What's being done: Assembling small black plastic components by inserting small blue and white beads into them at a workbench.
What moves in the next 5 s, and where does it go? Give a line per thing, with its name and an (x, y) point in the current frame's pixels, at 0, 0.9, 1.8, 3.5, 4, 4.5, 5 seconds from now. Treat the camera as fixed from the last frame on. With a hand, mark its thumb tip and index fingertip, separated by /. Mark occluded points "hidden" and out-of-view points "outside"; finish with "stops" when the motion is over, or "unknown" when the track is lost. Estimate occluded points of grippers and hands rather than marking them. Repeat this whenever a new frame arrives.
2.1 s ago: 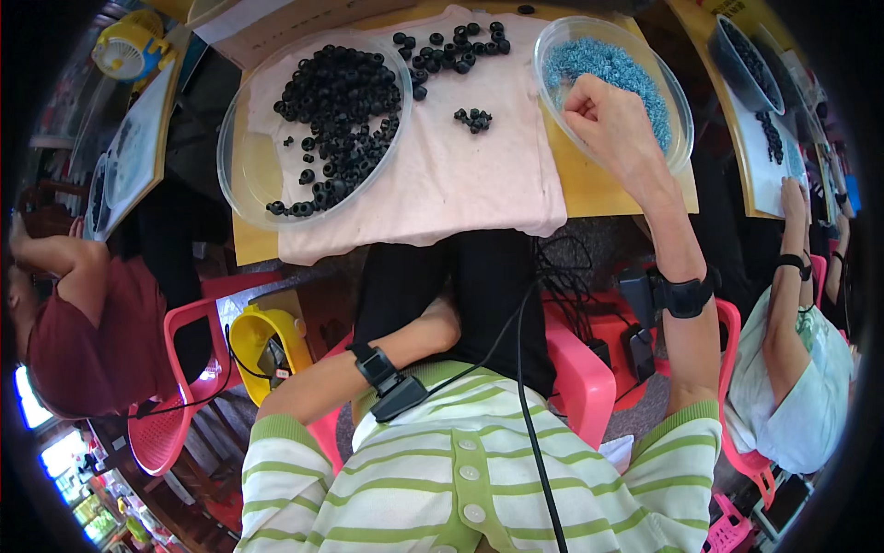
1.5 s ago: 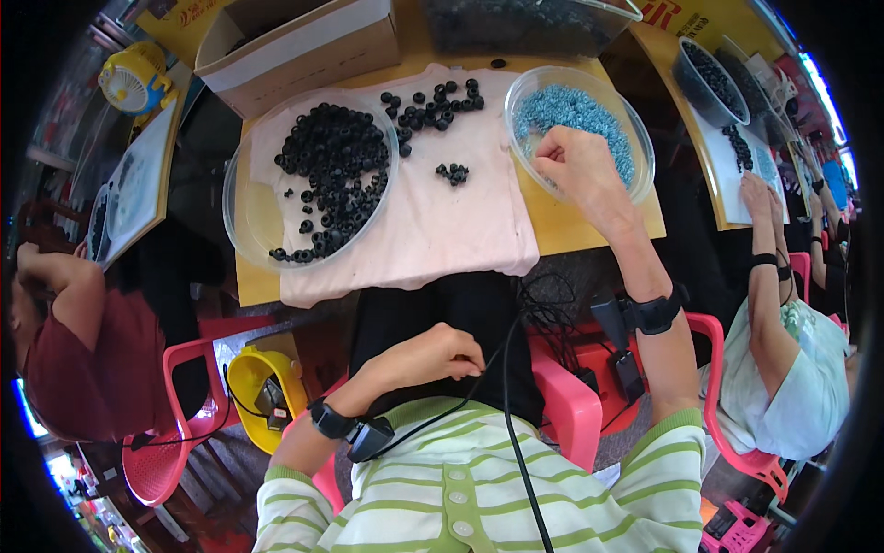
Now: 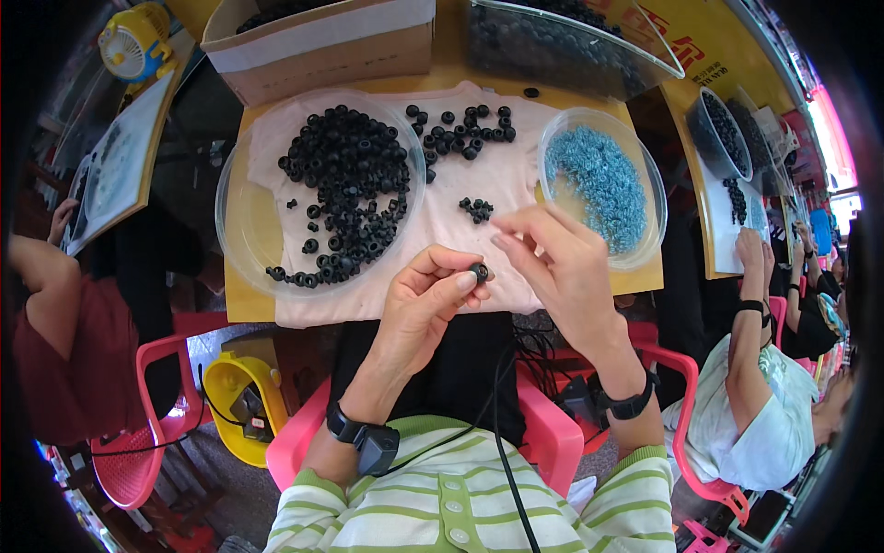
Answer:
round black plastic shell: (478, 272) (478, 268) (497, 288) (585, 86) hidden hidden hidden
small black plastic plunger: hidden (496, 239) (507, 282) hidden hidden hidden hidden
round black plastic shell: hidden hidden hidden hidden hidden (456, 197) (471, 247)
left hand: (463, 277)/(471, 260) (465, 275)/(473, 254) (488, 297)/(491, 271) (450, 214)/(451, 195) (416, 189)/(421, 170) (446, 205)/(451, 192) (476, 255)/(481, 244)
right hand: (501, 255)/(502, 237) (497, 249)/(504, 235) (521, 289)/(518, 279) (585, 118)/(599, 109) (608, 27)/(617, 27) (559, 208)/(559, 198) (565, 220)/(573, 208)

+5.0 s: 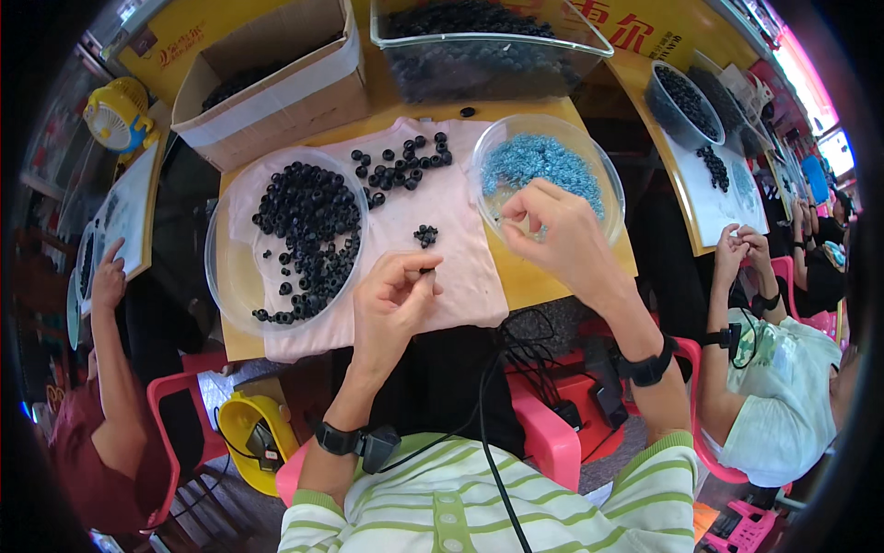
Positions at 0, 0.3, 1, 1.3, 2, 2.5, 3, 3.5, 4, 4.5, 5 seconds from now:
round black plastic shell: (427, 270) (421, 272) (425, 273) (424, 294) (444, 360) (413, 372) (396, 361) (487, 295) (485, 298) (439, 290) (437, 282)
left hand: (432, 276)/(435, 265) (426, 278)/(433, 263) (423, 284)/(425, 255) (416, 304)/(418, 278) (428, 370)/(436, 344) (396, 377)/(407, 361) (385, 366)/(390, 352) (480, 307)/(489, 291) (481, 309)/(489, 292) (433, 294)/(437, 283) (425, 286)/(434, 273)
right hand: (511, 228)/(517, 215) (462, 279)/(462, 266) (458, 281)/(463, 273) (464, 291)/(466, 282) (464, 382)/(453, 369) (485, 386)/(488, 374) (525, 437)/(527, 419) (552, 445)/(547, 438) (559, 433)/(556, 419) (536, 333)/(532, 323) (443, 247)/(436, 226)

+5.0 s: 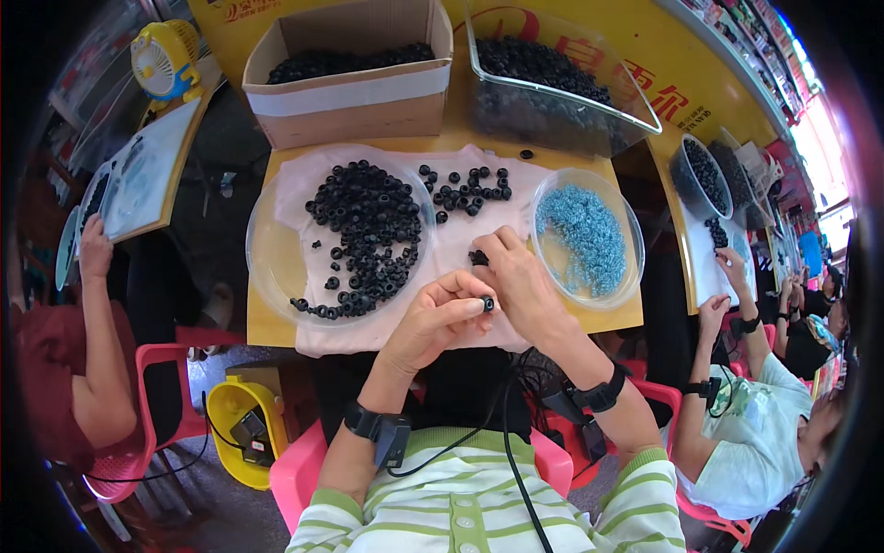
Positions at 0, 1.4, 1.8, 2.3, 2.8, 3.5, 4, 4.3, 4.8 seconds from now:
small black plastic plunger: hidden (492, 259) (492, 259) (492, 259) (495, 266) (494, 280) (503, 278) (510, 276) (527, 280)
right hand: (485, 272)/(484, 251) (542, 282)/(550, 264) (544, 273)/(547, 261) (502, 272)/(501, 256) (498, 279)/(500, 269) (498, 297)/(499, 283) (493, 299)/(498, 291) (508, 291)/(516, 280) (527, 293)/(525, 279)

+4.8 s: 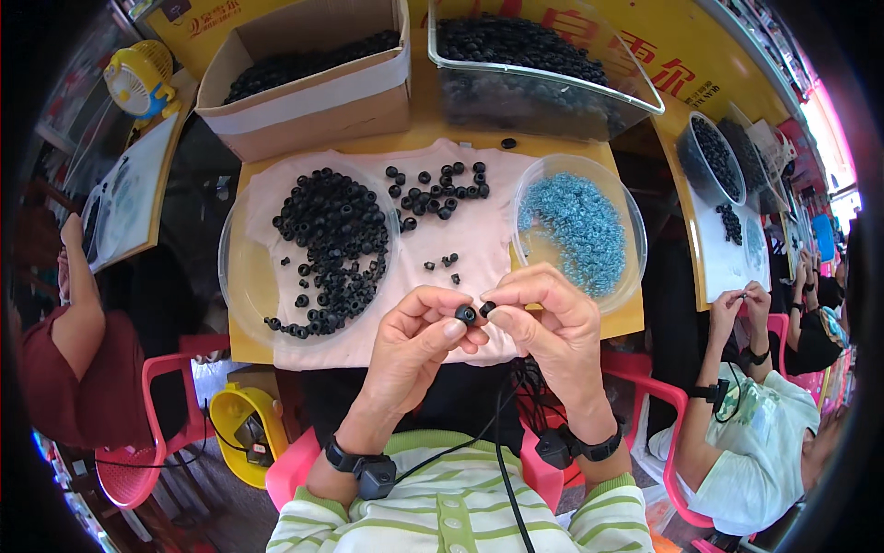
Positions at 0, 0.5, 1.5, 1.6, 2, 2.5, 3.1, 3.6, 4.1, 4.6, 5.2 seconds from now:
round black plastic shell: (466, 315) (468, 325) (478, 330) (478, 330) (489, 261) hidden hidden hidden hidden hidden hidden
round black plastic shell: hidden hidden hidden hidden hidden hidden (451, 222) (447, 280) (434, 297) (437, 310) (433, 323)
small black plastic plunger: hidden hidden hidden hidden hidden hidden hidden hidden (444, 295) (449, 310) (440, 324)
left hand: (453, 323)/(460, 301) (458, 334)/(460, 315) (461, 331)/(459, 329) (460, 331)/(457, 329) (455, 288)/(465, 285) (447, 227)/(445, 213) (450, 234)/(445, 215) (436, 292)/(441, 265) (434, 305)/(434, 283) (434, 322)/(435, 299) (429, 331)/(436, 309)
right hand: (494, 317)/(492, 301) (485, 325)/(479, 310) (485, 332)/(486, 313) (485, 334)/(486, 316) (503, 275)/(505, 249) (604, 79)/(617, 74) (532, 255)/(532, 250) (539, 243)/(538, 236) (499, 304)/(502, 295) (466, 322)/(466, 303) (455, 330)/(458, 321)

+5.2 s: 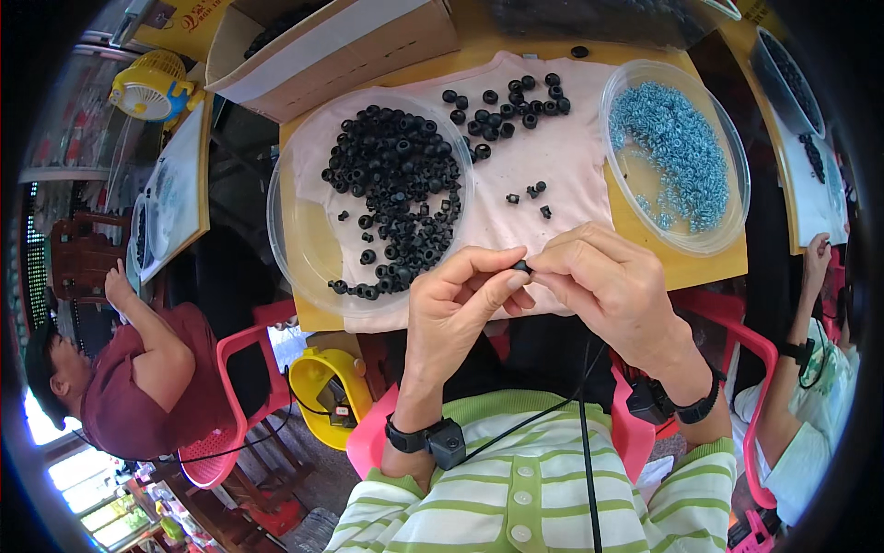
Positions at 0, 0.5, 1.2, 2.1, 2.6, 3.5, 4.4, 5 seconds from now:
round black plastic shell: (519, 267) (517, 264) (497, 256) hidden hidden hidden hidden (513, 269)
small black plastic plunger: (529, 270) (525, 255) (519, 239) stops
tiny pale blue spring: hidden (533, 261) hidden (571, 244) (562, 270) (560, 259) (555, 269) (570, 244)
tiny pale blue spring: hidden hidden hidden hidden (558, 271) (556, 260) (550, 269) (539, 259)
left hand: (515, 276)/(521, 248) (510, 274)/(515, 243) (494, 266)/(496, 240) (535, 284)/(545, 261) (545, 284)/(557, 254) (540, 270)/(538, 263) (535, 279)/(542, 261) (522, 286)/(522, 251)
right hand: (547, 274)/(550, 263) (551, 269)/(551, 256) (546, 255)/(547, 248) (579, 251)/(586, 238) (577, 272)/(572, 260) (575, 266)/(577, 255) (566, 272)/(561, 268) (587, 259)/(588, 250)

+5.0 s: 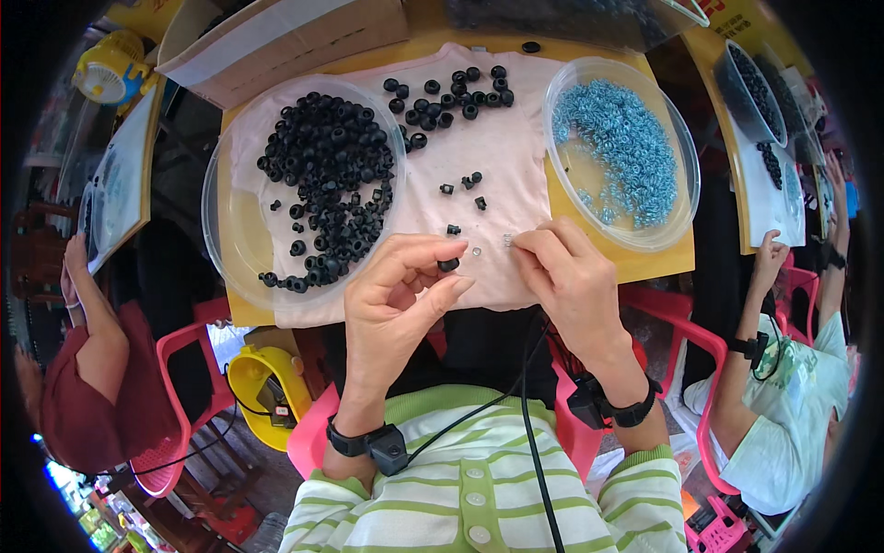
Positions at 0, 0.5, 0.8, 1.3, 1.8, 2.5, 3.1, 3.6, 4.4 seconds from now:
round black plastic shell: (447, 263) (446, 286) (454, 287) (474, 293) (474, 285) (448, 275) (485, 299) (501, 292) outside
small black plastic plunger: (453, 229) (453, 229) (453, 229) (453, 229) (453, 232) (469, 235) (498, 290) (507, 288) hidden
tiny pale blue spring: (508, 239) (504, 243) (501, 262) (477, 290) hidden hidden hidden hidden hidden
left hand: (457, 281)/(458, 245) (435, 298)/(442, 267) (446, 300)/(448, 271) (463, 305)/(465, 279) (469, 292)/(471, 275) (436, 287)/(439, 262) (472, 310)/(472, 286) (487, 307)/(487, 286) (460, 181)/(460, 162)
right hand: (526, 255)/(527, 245) (513, 249)/(518, 242) (511, 270)/(512, 256) (489, 306)/(486, 280) (473, 266)/(470, 228) (479, 238)/(472, 221) (510, 296)/(502, 283) (515, 307)/(516, 289) outside

